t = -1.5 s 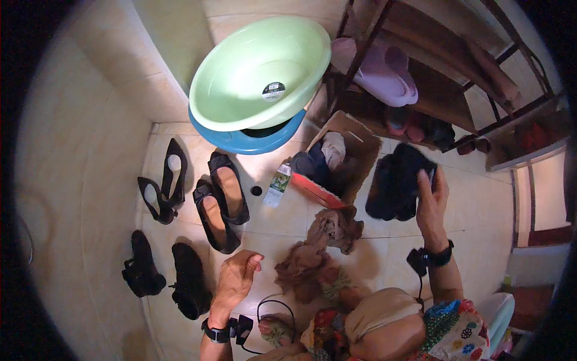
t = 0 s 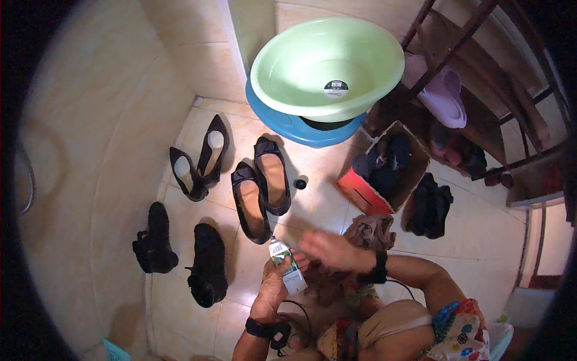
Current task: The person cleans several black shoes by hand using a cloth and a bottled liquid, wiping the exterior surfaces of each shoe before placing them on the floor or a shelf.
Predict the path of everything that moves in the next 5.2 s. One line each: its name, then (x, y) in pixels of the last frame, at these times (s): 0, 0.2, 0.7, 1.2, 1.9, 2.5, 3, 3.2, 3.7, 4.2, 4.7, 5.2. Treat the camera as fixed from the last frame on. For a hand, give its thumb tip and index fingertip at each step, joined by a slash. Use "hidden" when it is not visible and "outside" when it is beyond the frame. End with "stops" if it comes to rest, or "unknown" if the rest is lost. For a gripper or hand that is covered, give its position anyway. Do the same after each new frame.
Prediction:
white and green shoe polish tube: (287, 266) (276, 266) (281, 263) (289, 264) (289, 254) (289, 258) (323, 245) (336, 243) (417, 179) (400, 174) hidden hidden
small black cap: (300, 184) (297, 186) (302, 202) (283, 235) (298, 240) (304, 245) (344, 238) (347, 236) (423, 177) (404, 175) stops
pink cloth: (326, 283) (326, 283) (326, 283) (326, 283) (326, 283) (326, 283) (326, 283) (326, 283) (326, 283) (329, 272) (342, 233) (312, 244)
left hand: (288, 255)/(292, 250) (279, 258)/(281, 253) (273, 253)/(281, 247) (285, 254)/(293, 249) (291, 256)/(287, 252) (297, 259)/(300, 254) (330, 250)/(326, 223) (336, 255)/(337, 228) (295, 250)/(285, 233) (316, 279)/(314, 269) (288, 263)/(287, 258) (296, 274)/(291, 268)
right hand: (310, 250)/(298, 238) (296, 200)/(294, 177) (298, 208)/(292, 195) (287, 234)/(289, 224) (292, 252)/(293, 233) (305, 254)/(301, 244) (345, 227)/(343, 237) (352, 229)/(350, 231) (416, 184)/(430, 169) (341, 268)/(329, 255) (367, 221)/(361, 210) (344, 262)/(330, 235)

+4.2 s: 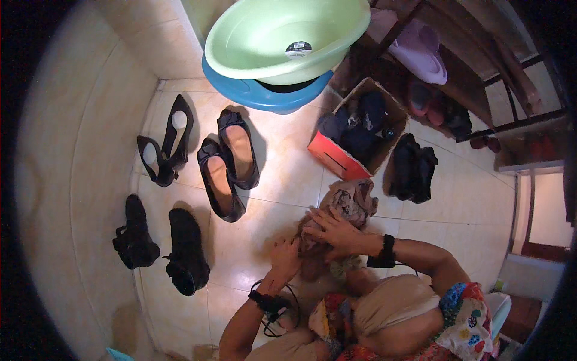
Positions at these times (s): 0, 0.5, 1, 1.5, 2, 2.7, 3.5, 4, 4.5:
pink cloth: (313, 244) (320, 201) (291, 215) (289, 226) (288, 225) (273, 234) (286, 208) (190, 193) (132, 293)
black perforated ankle boot: (187, 252) (187, 252) (187, 252) (187, 252) (187, 252) (187, 252) (188, 248) (191, 237) (128, 200)
left hand: (301, 252)/(297, 241) (267, 238)/(267, 232) (279, 248)/(274, 242) (288, 280)/(290, 272) (293, 255)/(271, 226) (272, 225)/(275, 216) (180, 276)/(183, 269) (193, 244)/(190, 239) (168, 241)/(139, 228)
right hand: (326, 239)/(311, 225) (347, 187)/(339, 175) (327, 232)/(309, 204) (311, 227)/(292, 211) (307, 224)/(303, 211) (277, 271)/(251, 228) (288, 216)/(272, 194) (191, 190)/(182, 163) (161, 297)/(124, 299)

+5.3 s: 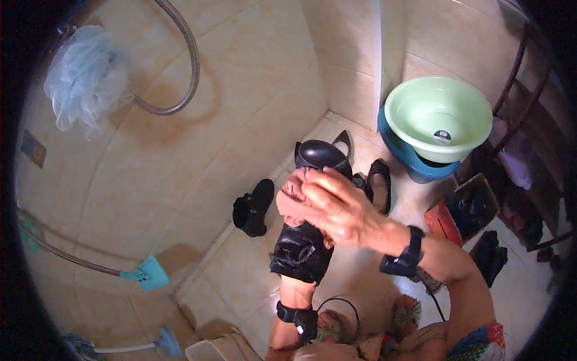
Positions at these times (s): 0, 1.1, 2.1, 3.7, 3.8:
pink cloth: (299, 197) (246, 149) (241, 210) (209, 155) (215, 108)
black perforated ankle boot: (307, 230) (327, 51) (343, 85) (294, 174) (293, 171)
left hand: (327, 233)/(318, 220) (357, 112)/(345, 89) (355, 150)/(351, 121) (346, 131)/(320, 81) (356, 124)/(333, 74)
right hand: (310, 232)/(286, 211) (300, 156)/(224, 117) (284, 238)/(242, 226) (290, 224)/(217, 180) (295, 227)/(219, 178)

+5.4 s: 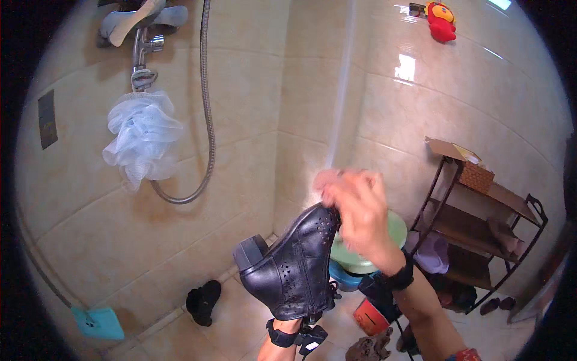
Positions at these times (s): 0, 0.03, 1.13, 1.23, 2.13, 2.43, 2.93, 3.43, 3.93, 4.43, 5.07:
pink cloth: (332, 183) (336, 181) (355, 213) (300, 227) (290, 236) (280, 238) (286, 268) (307, 229) (315, 219) (331, 183) (338, 203)
black perforated ankle boot: (296, 264) (297, 263) (296, 248) (293, 282) (288, 280) (291, 279) (312, 238) (295, 278) (305, 266) (304, 257) (312, 266)
left hand: (324, 251)/(321, 229) (322, 251)/(320, 229) (317, 257)/(311, 238) (320, 256)/(314, 237) (311, 253)/(296, 232) (319, 248)/(305, 226) (328, 246)/(318, 221) (321, 254)/(314, 227) (315, 262)/(316, 241) (318, 262)/(324, 255) (334, 251)/(339, 236)
right hand: (338, 204)/(328, 190) (332, 211)/(323, 197) (367, 206)/(357, 188) (326, 250)/(319, 229) (299, 275)/(288, 259) (295, 278)/(283, 264) (288, 299)/(274, 289) (312, 258)/(302, 247) (319, 246)/(310, 229) (330, 202)/(330, 177) (321, 214)/(319, 203)

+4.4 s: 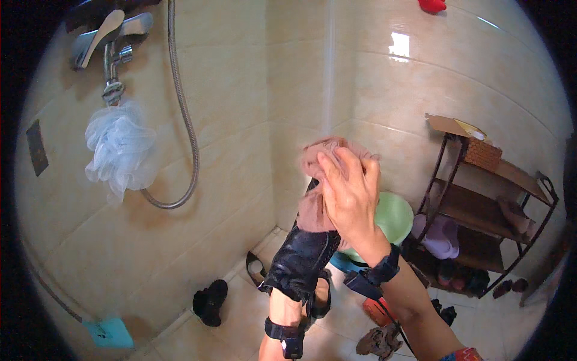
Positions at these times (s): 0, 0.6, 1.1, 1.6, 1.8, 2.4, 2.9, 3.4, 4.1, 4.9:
pink cloth: (323, 171) (332, 193) (330, 192) (312, 219) (302, 231) (311, 217) (394, 173) (339, 205) (321, 228) (342, 296)
black perforated ankle boot: (302, 253) (310, 262) (299, 256) (291, 264) (309, 194) (302, 268) (317, 237) (307, 267) (322, 205) (311, 236)
left hand: (317, 257)/(323, 249) (332, 245)/(337, 229) (317, 260)/(320, 243) (313, 261)/(312, 245) (319, 260)/(316, 243) (327, 254)/(327, 240) (330, 252)/(329, 235) (329, 262)/(325, 247) (330, 262)/(328, 242) (309, 278)/(311, 260)
right hand: (324, 192)/(321, 166) (314, 207)/(310, 195) (339, 166)/(339, 165) (315, 234)/(310, 212) (296, 257)/(287, 233) (312, 237)/(302, 217) (403, 160)/(406, 148) (306, 238)/(301, 221) (296, 271)/(292, 259) (344, 264)/(331, 266)

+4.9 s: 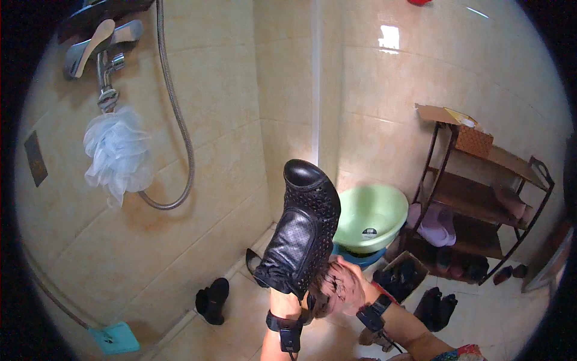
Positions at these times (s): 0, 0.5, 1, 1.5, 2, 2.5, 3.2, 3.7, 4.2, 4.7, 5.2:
pink cloth: (338, 288) (357, 284) (306, 280) (301, 261) (327, 207) (302, 249) (289, 204) (292, 254) (287, 240) (330, 283) (294, 271)
black perforated ankle boot: (302, 230) (309, 240) (296, 223) (287, 208) (315, 253) (289, 202) (315, 270) (276, 206) (269, 198) (277, 242) (262, 233)
left hand: (303, 272)/(303, 254) (298, 267)/(301, 251) (315, 266)/(313, 248) (335, 245)/(327, 223) (330, 261)/(330, 240) (327, 256)/(322, 234) (327, 254)/(322, 232) (317, 252)/(312, 231) (316, 247)/(312, 227) (296, 245)/(293, 225) (317, 252)/(311, 226)
right hand: (338, 256)/(325, 259) (356, 281)/(359, 251) (310, 293)/(298, 264) (317, 259)/(305, 224) (349, 201)/(340, 166) (313, 271)/(299, 232) (303, 226)/(285, 192) (305, 265)/(283, 238) (301, 253)/(281, 216) (331, 298)/(317, 281) (304, 276)/(288, 251)

